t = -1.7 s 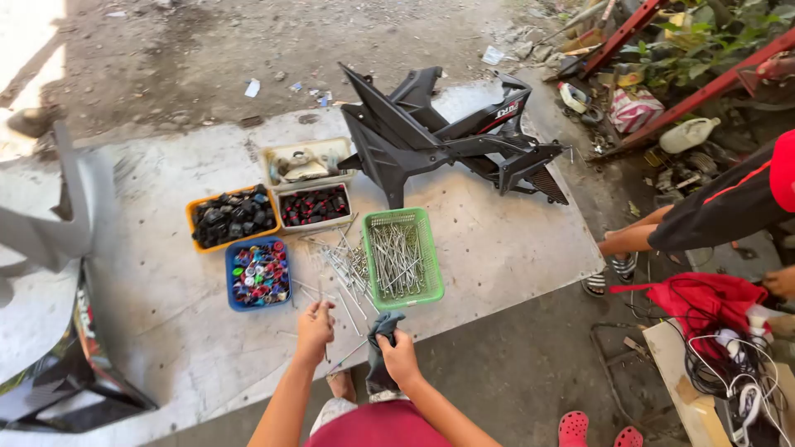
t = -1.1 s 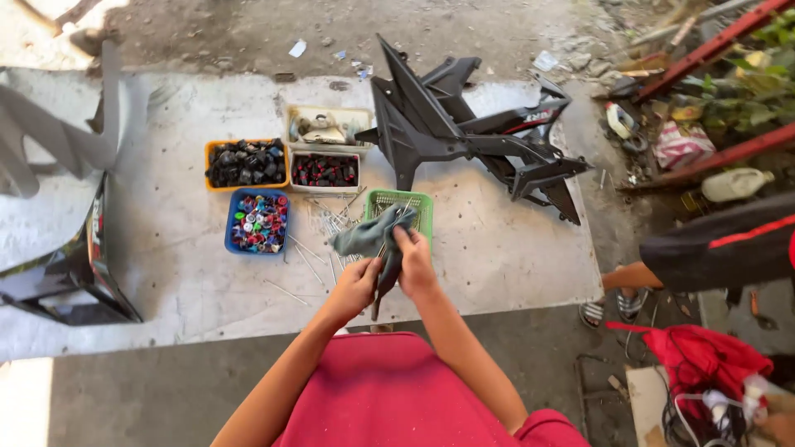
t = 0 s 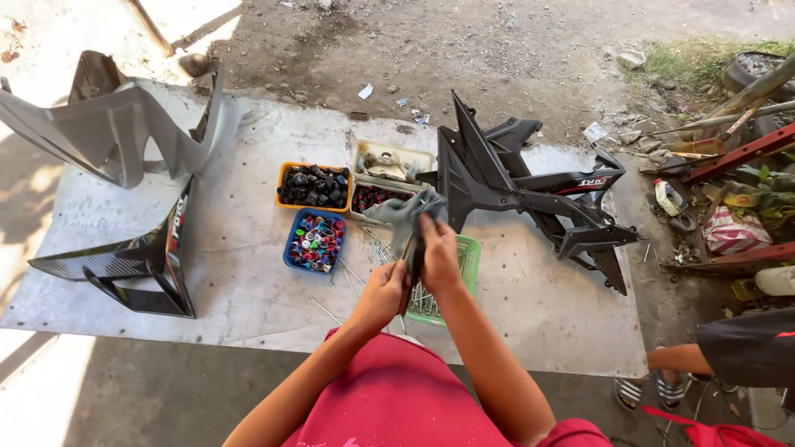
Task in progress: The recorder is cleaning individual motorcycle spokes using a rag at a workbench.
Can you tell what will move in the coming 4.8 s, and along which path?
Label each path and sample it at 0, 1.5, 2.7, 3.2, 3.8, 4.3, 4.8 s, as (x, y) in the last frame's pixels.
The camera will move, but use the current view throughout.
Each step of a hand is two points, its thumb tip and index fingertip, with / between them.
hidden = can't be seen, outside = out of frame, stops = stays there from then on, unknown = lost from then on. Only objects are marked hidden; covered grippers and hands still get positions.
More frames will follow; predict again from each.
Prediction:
blue-grey rag: (410, 223) (456, 297) (421, 310) (367, 314) (412, 300) (483, 276) (483, 265)
bunch of metal spokes: (407, 252) (448, 292) (417, 257) (372, 251) (416, 231) (419, 225) (435, 267)
left hand: (402, 260)/(408, 287) (451, 269)/(462, 271) (415, 221)/(427, 237) (377, 214)/(387, 232) (417, 250)/(425, 260) (424, 232)/(435, 244) (434, 255)/(445, 262)
right hand: (421, 212)/(417, 223) (446, 297)/(440, 301) (417, 306)/(414, 312) (366, 304)/(363, 309) (406, 286)/(402, 293) (483, 273)/(474, 273) (488, 267)/(472, 268)

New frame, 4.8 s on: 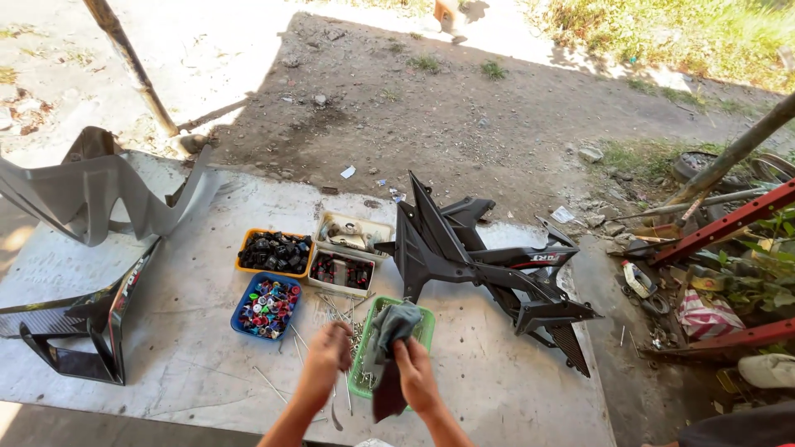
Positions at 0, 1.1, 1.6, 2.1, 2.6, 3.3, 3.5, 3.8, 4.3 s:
blue-grey rag: (393, 341) (277, 336) (386, 370) (398, 418) (378, 427) (351, 417) (351, 405) (339, 385) (327, 369)
bunch of metal spokes: (342, 341) (262, 348) (327, 338) (375, 376) hidden hidden hidden hidden hidden
bunch of metal spokes: hidden hidden hidden hidden hidden (333, 359) (331, 360) (317, 371) (322, 369)
left hand: (341, 329)/(353, 337) (262, 349)/(249, 375) (312, 356)/(322, 358) (369, 392)/(370, 384) (322, 380)/(305, 374) (336, 363)/(328, 365) (334, 351)/(330, 351) (322, 343)/(324, 341) (313, 380)/(328, 351)
right hand: (396, 344)/(382, 344) (296, 324)/(287, 330) (415, 357)/(413, 353) (397, 422)/(403, 409) (384, 427)/(388, 410) (353, 418)/(354, 410) (355, 401)/(359, 394) (344, 379)/(347, 370) (328, 365)/(323, 368)

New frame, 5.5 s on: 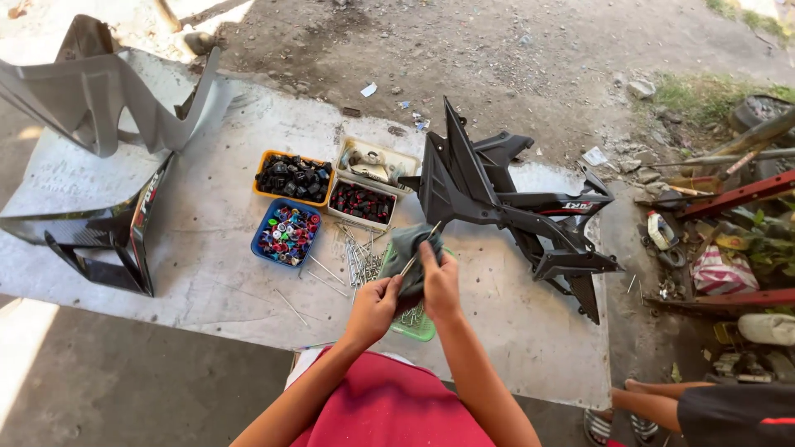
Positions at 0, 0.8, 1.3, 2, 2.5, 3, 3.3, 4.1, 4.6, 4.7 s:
blue-grey rag: (412, 257) (315, 234) (321, 242) (356, 271) (391, 282) (352, 300) (331, 288) (284, 318) (348, 336) (360, 335)
bunch of metal spokes: (416, 255) (308, 256) (307, 262) (382, 242) (404, 241) (352, 260) (321, 243) (290, 276) (382, 291) (386, 295)
left hand: (399, 277)/(398, 305) (288, 274)/(294, 288) (287, 271)/(287, 291) (353, 275)/(352, 298) (386, 275)/(388, 301) (358, 234)/(367, 244) (325, 241)/(331, 254) (302, 237)/(307, 246) (374, 282)/(374, 273) (380, 289)/(381, 278)
right hand: (421, 241)/(414, 254) (340, 217)/(329, 225) (342, 228)/(335, 239) (361, 258)/(356, 274) (389, 262)/(389, 280) (348, 302)/(354, 315) (329, 275)/(326, 298) (296, 281)/(290, 298) (357, 316)/(350, 318) (365, 317)/(359, 321)

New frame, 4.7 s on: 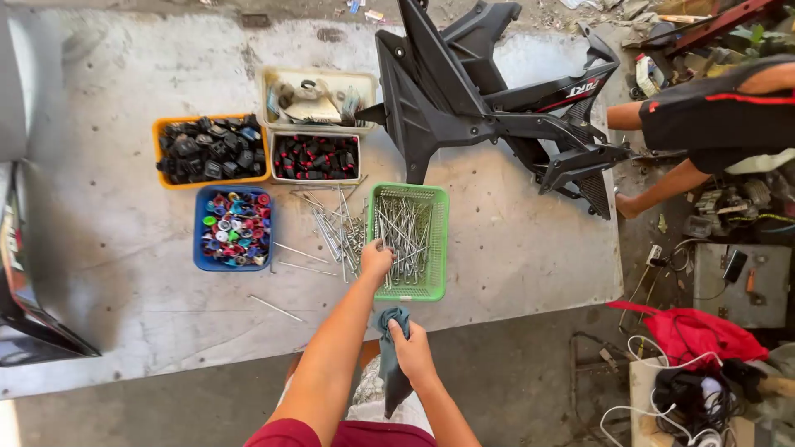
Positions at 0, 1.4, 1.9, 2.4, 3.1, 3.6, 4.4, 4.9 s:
blue-grey rag: (394, 348) (390, 323) (355, 380) (408, 354) (430, 370) (453, 394) (436, 390) (428, 399)
metal spoke: hidden (353, 271) (337, 386) (376, 386) (422, 386) (436, 395) (418, 338) (407, 345)
left hand: (386, 255)/(382, 239) (343, 280)/(348, 264) (339, 400)/(345, 358) (348, 412)/(347, 441) (431, 380)/(438, 423) (437, 374)/(445, 403) (387, 346)/(378, 328) (417, 337)/(427, 348)
right hand: (393, 324)/(385, 329) (392, 305)/(386, 320) (346, 366)/(346, 371) (443, 332)/(428, 339) (424, 361)/(427, 389) (438, 388)/(444, 428) (422, 374)/(432, 400) (410, 380)/(420, 406)

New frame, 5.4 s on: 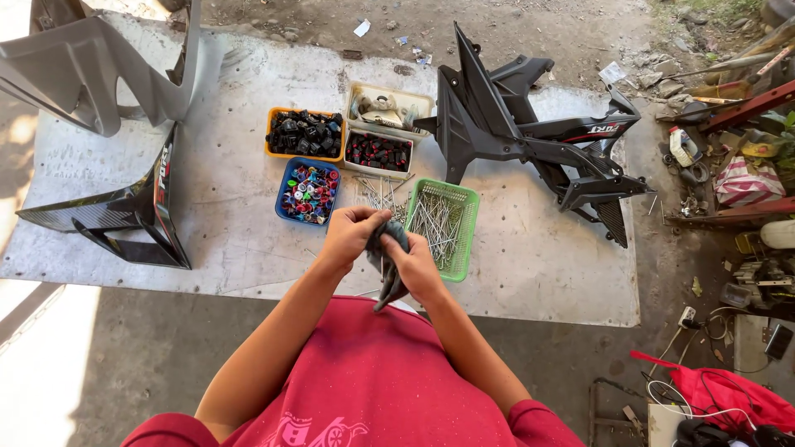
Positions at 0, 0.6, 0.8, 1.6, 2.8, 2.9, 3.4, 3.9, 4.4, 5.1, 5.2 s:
blue-grey rag: (386, 251) (390, 278) (403, 282) (418, 259) (396, 250) (393, 243) (369, 228) (353, 222) (396, 215) (412, 249) (410, 245)
metal spoke: (380, 217) (365, 239) (398, 231) hidden hidden hidden hidden hidden hidden hidden hidden
metal spoke: hidden hidden hidden (351, 250) (362, 235) (368, 234) (363, 245) (350, 234) (392, 222) (399, 188) (400, 189)
left hand: (388, 213)/(385, 217) (365, 210)/(366, 212) (363, 221)/(354, 217) (367, 244)/(362, 248) (363, 223)/(362, 222) (368, 224)/(370, 223) (368, 240)/(372, 240) (356, 229)/(354, 234) (397, 214)/(398, 221) (398, 159)/(406, 161) (403, 163)/(409, 167)
right hand: (382, 237)/(385, 253) (390, 249)/(389, 259) (409, 251)/(409, 259) (415, 251)/(419, 258) (396, 243)/(394, 250) (393, 238)/(390, 248) (378, 223)/(371, 226) (378, 204)/(369, 213) (405, 196)/(399, 216) (405, 235)/(411, 252) (401, 233)/(406, 247)

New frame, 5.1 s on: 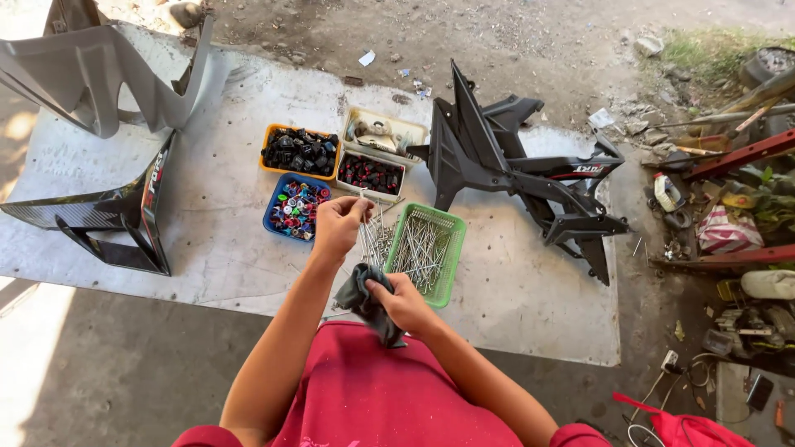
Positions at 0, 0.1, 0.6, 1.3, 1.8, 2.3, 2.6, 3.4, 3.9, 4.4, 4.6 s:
blue-grey rag: (366, 299) (364, 295) (313, 283) (284, 311) (325, 294) (397, 266) (411, 273) (339, 248) (317, 251) (348, 230) (355, 244)
metal spoke: (366, 230) (367, 230) (312, 209) (258, 196) (330, 272) (390, 245) (399, 255) hidden hidden hidden hidden
metal spoke: (321, 260) (321, 260) (321, 260) (321, 260) (321, 260) (321, 260) (321, 256) (323, 254) (289, 264) (310, 244) (337, 250)
left hand: (364, 203)/(372, 205) (369, 207)/(374, 212) (301, 183)/(311, 195) (245, 150)/(255, 158) (331, 235)/(338, 239) (320, 262)/(316, 272) (318, 261)/(316, 265) (330, 266)/(331, 272) (299, 276)/(302, 282) (334, 246)/(335, 254) (355, 240)/(353, 249)
right hand: (361, 283)/(366, 302) (357, 281)/(360, 296) (311, 265)/(310, 284) (289, 289)/(281, 308) (328, 284)/(326, 294) (393, 267)/(394, 272) (402, 269)/(409, 274) (349, 243)/(342, 248) (331, 246)/(322, 251) (360, 219)/(353, 231) (364, 226)/(359, 243)

